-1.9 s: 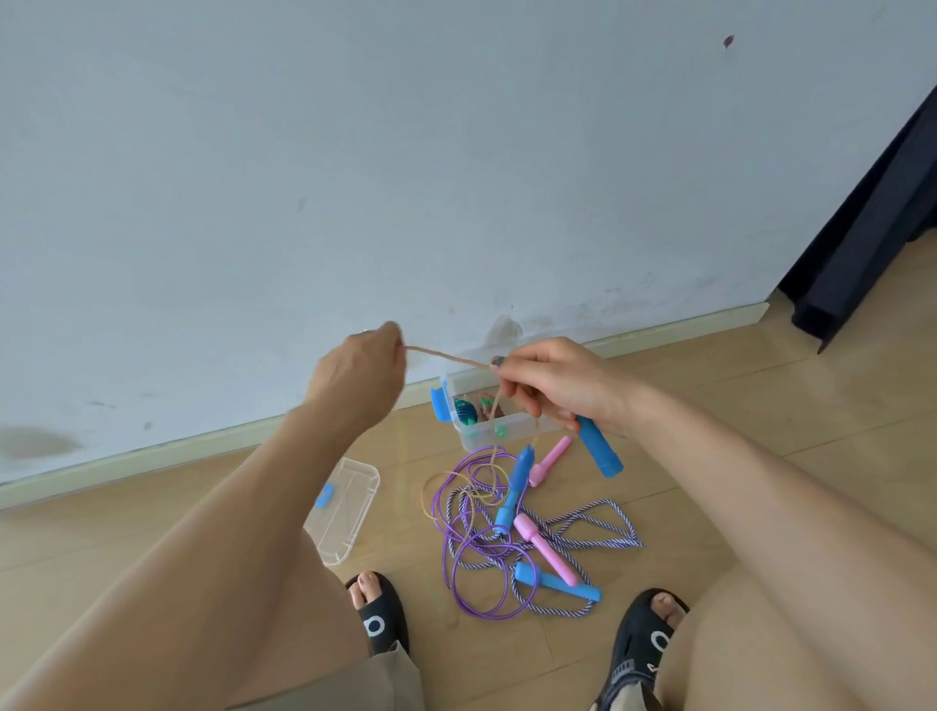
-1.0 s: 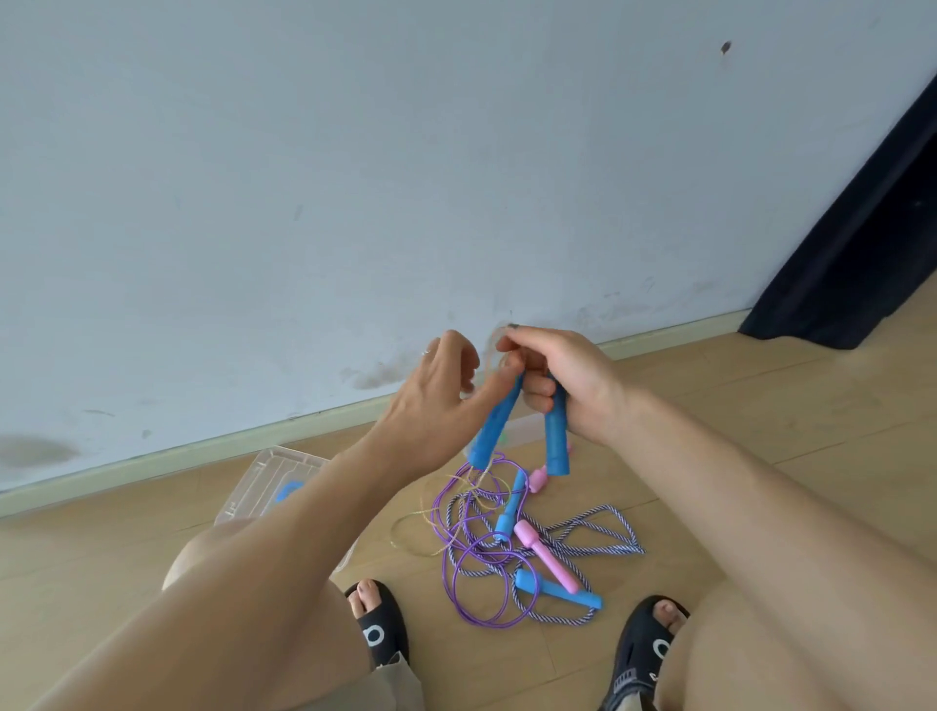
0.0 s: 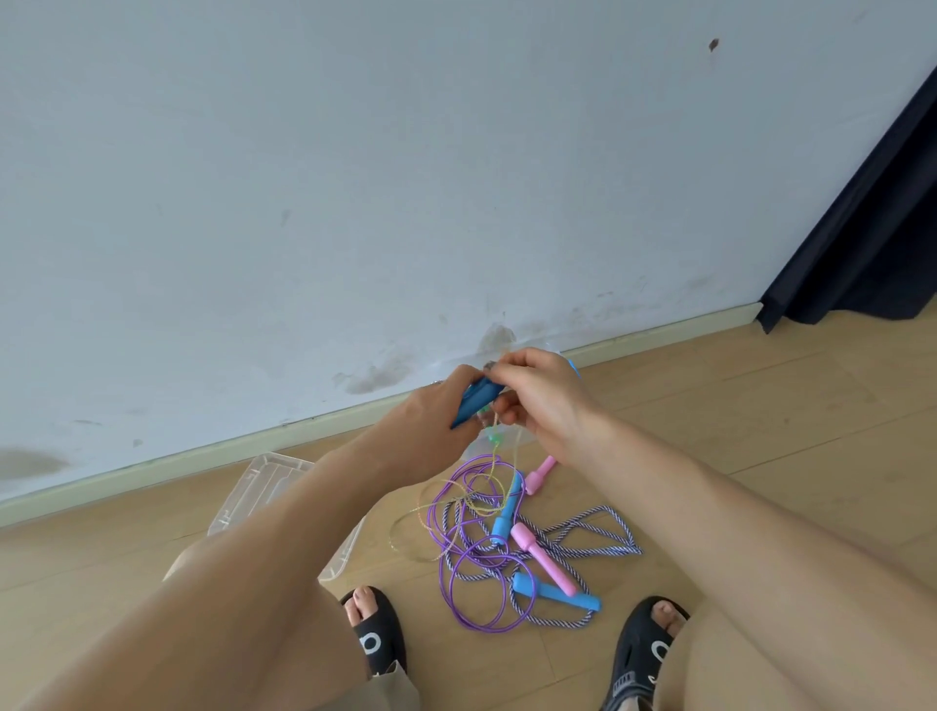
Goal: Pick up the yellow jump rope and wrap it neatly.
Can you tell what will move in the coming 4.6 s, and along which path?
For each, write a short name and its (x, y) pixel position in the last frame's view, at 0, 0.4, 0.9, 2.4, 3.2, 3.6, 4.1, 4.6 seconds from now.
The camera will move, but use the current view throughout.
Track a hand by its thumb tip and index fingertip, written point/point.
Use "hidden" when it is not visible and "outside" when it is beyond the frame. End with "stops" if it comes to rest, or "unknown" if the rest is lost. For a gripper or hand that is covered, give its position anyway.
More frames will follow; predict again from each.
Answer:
yellow jump rope with blue handles: (477, 399) (464, 388) (456, 372) (437, 382) (473, 459) (481, 425) (447, 381) (442, 390)
left hand: (475, 414)/(484, 382) (457, 400)/(446, 411) (453, 384)/(433, 399) (447, 400)/(416, 413) (500, 478)/(475, 439) (505, 441)/(497, 439) (446, 399)/(443, 385) (421, 397)/(434, 377)
right hand: (485, 369)/(491, 376) (515, 335)/(525, 343) (491, 361)/(487, 378) (496, 401)/(500, 415) (476, 438)/(498, 463) (462, 391)/(500, 405) (472, 384)/(477, 428) (460, 410)/(492, 429)

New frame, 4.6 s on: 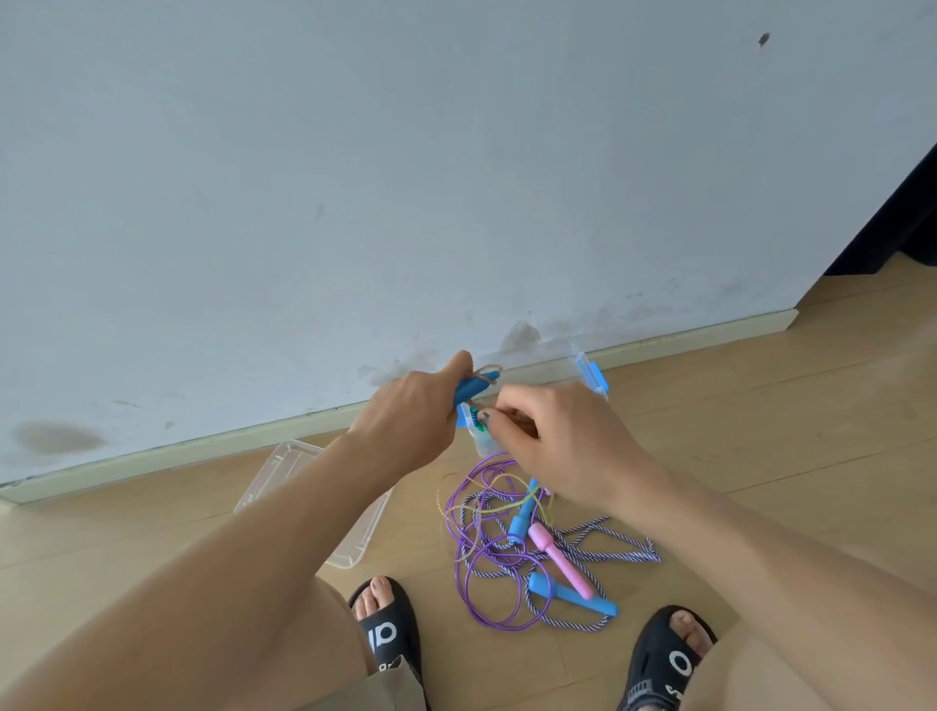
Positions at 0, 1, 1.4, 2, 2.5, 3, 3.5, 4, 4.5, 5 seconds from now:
yellow jump rope with blue handles: (471, 387) (472, 379) (465, 389) (510, 437) (444, 363) (496, 432) (451, 362) (506, 437) (501, 455) (483, 405)
left hand: (449, 393)/(463, 374) (463, 393)/(458, 387) (439, 403)/(427, 415) (500, 444)/(473, 447) (443, 379)/(414, 398) (473, 431)/(467, 426) (446, 385)/(433, 388) (481, 442)/(467, 443) (475, 464)/(486, 421) (466, 414)/(451, 409)
right hand: (490, 408)/(522, 429) (498, 388)/(505, 428) (472, 444)/(512, 463) (498, 366)/(549, 386) (481, 396)/(503, 454) (472, 378)/(533, 398) (491, 394)/(514, 445) (471, 380)/(530, 394) (474, 392)/(534, 410) (486, 423)/(505, 455)

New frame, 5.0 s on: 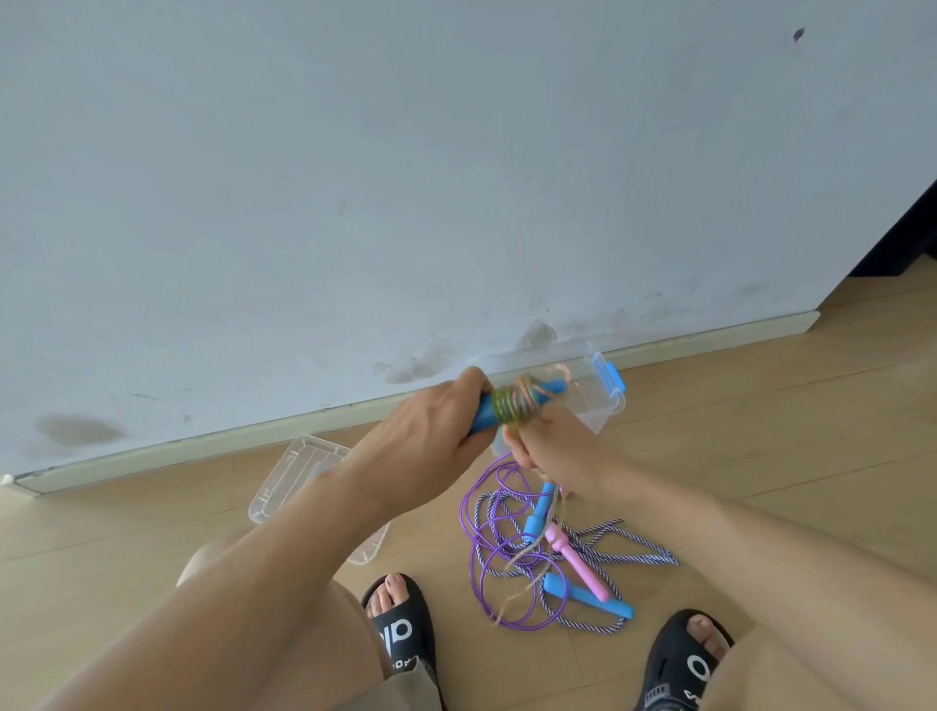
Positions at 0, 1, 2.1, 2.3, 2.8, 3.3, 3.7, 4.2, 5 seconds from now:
yellow jump rope with blue handles: (509, 405) (529, 405) (555, 442) (535, 425) (496, 411) (539, 433) (478, 376) (532, 440) (534, 439)
left hand: (493, 414)/(479, 409) (509, 411)/(495, 400) (527, 447)/(514, 421) (508, 435)/(509, 399) (456, 408)/(468, 394) (520, 444)/(525, 418) (457, 395)/(448, 389) (510, 453)/(526, 428) (572, 479)/(529, 396)
right hand: (510, 423)/(531, 456) (524, 412)/(551, 431) (502, 380)/(549, 407) (532, 432)/(545, 448) (488, 428)/(548, 459) (518, 386)/(570, 413) (508, 424)/(542, 469) (513, 382)/(563, 413) (529, 377)/(566, 443)

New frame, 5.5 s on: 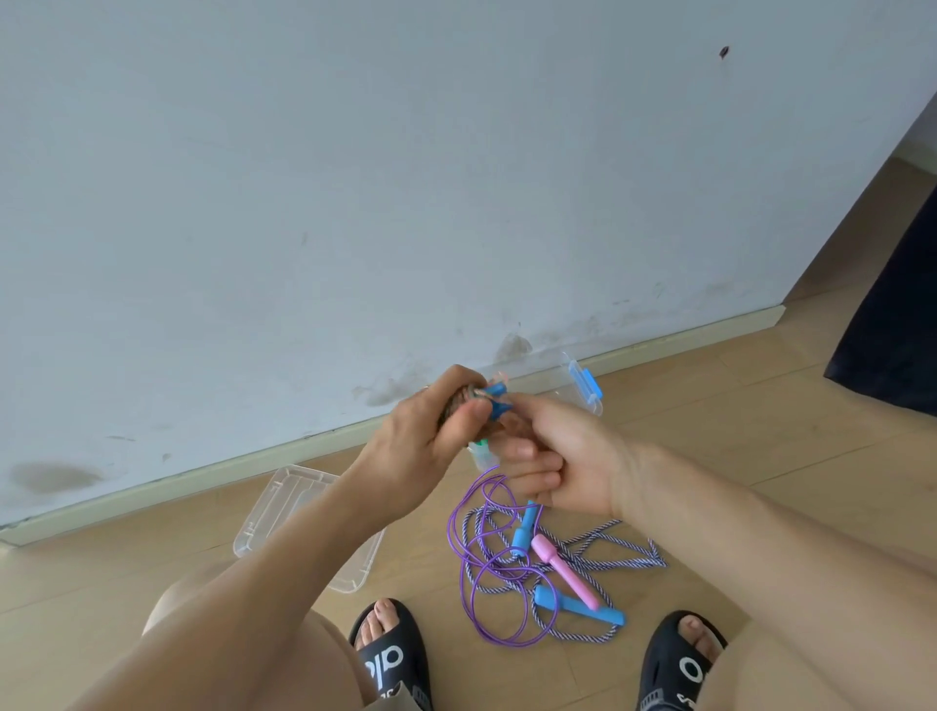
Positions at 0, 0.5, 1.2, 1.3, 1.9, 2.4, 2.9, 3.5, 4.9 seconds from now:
yellow jump rope with blue handles: (471, 403) (467, 399) (473, 406) (475, 400) (477, 394) (468, 393) (458, 394) (471, 393) (464, 379)
left hand: (486, 400)/(485, 404) (456, 366)/(472, 396) (468, 372)/(475, 405) (469, 370)/(474, 403) (484, 377)/(482, 400) (494, 394)/(481, 406) (482, 392)/(471, 397) (495, 393)/(491, 380) (478, 360)/(476, 357)
right hand: (488, 403)/(497, 427) (501, 397)/(494, 391) (487, 397)/(503, 397) (498, 381)/(511, 388) (506, 386)/(521, 394) (508, 381)/(516, 380) (495, 389)/(501, 388) (503, 379)/(505, 363) (511, 362)/(507, 355)

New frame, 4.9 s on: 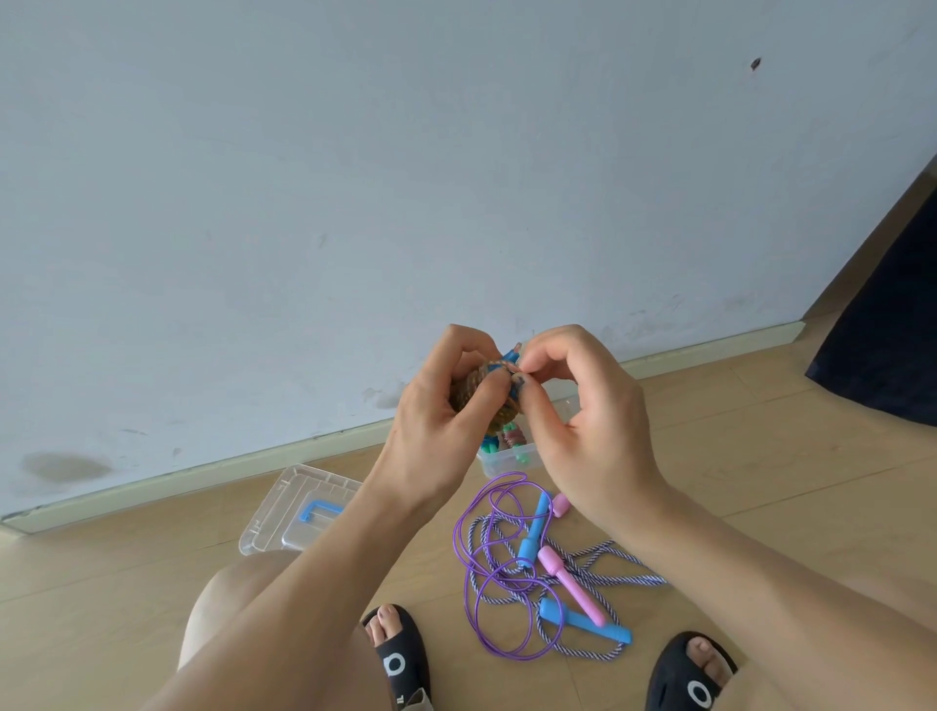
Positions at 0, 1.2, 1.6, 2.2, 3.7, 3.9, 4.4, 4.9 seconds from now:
yellow jump rope with blue handles: (483, 391) (509, 402) (506, 395) (499, 402) (513, 405) (502, 402) (516, 435) (543, 398)
left hand: (498, 372)/(496, 370) (523, 399)/(521, 388) (528, 392)/(518, 380) (507, 407)/(513, 391) (540, 409)/(517, 381) (525, 404)/(499, 382) (497, 420)/(497, 402) (489, 429)/(478, 417)
right hand: (532, 376)/(528, 369) (535, 392)/(555, 381) (528, 386)/(547, 378) (519, 395)/(534, 375) (537, 362)/(539, 343) (525, 359)/(521, 362) (507, 413)/(509, 405) (531, 378)/(546, 380)

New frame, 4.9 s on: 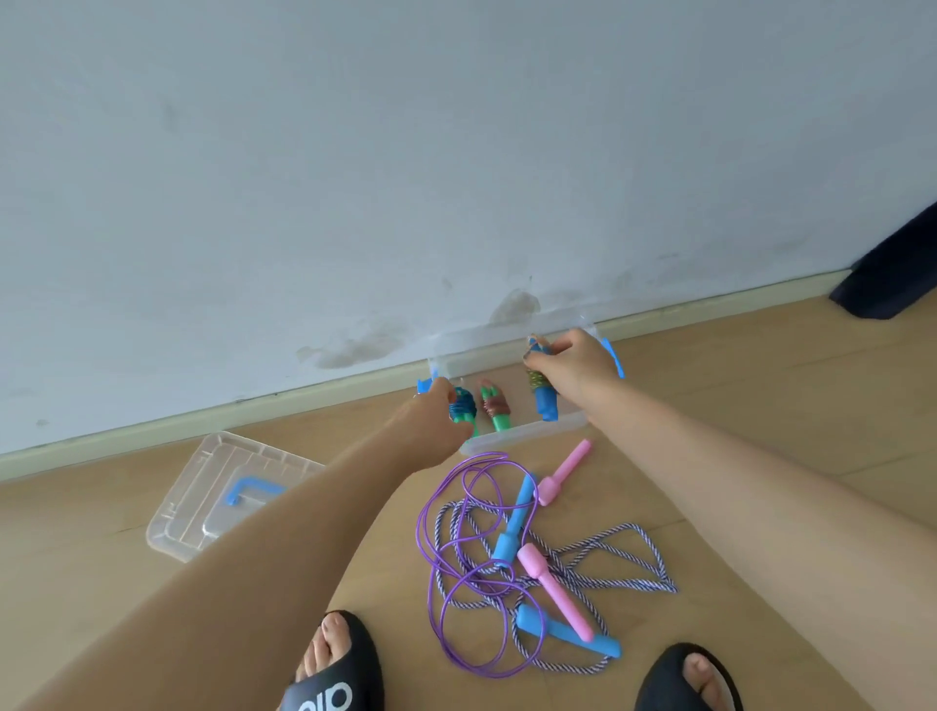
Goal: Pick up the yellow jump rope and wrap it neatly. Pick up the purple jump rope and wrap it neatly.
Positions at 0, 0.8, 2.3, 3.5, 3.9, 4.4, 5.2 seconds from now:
yellow jump rope with blue handles: (540, 380) (524, 403) stops
purple jump rope with pink handles: (498, 561) (498, 561) (521, 563) (532, 555) (457, 492) (448, 476) (483, 452)
left hand: (466, 424)/(452, 402) (482, 429)/(469, 416) (487, 573)/(498, 555) (520, 695)/(559, 580) (424, 542)/(395, 518) (435, 492)/(377, 486) (419, 468)/(391, 466)
right hand: (526, 353)/(545, 354) (533, 364)/(535, 353) (541, 563)/(543, 554) (557, 644)/(560, 622) (556, 453)/(584, 522) (479, 474)/(485, 491) (553, 394)/(536, 443)

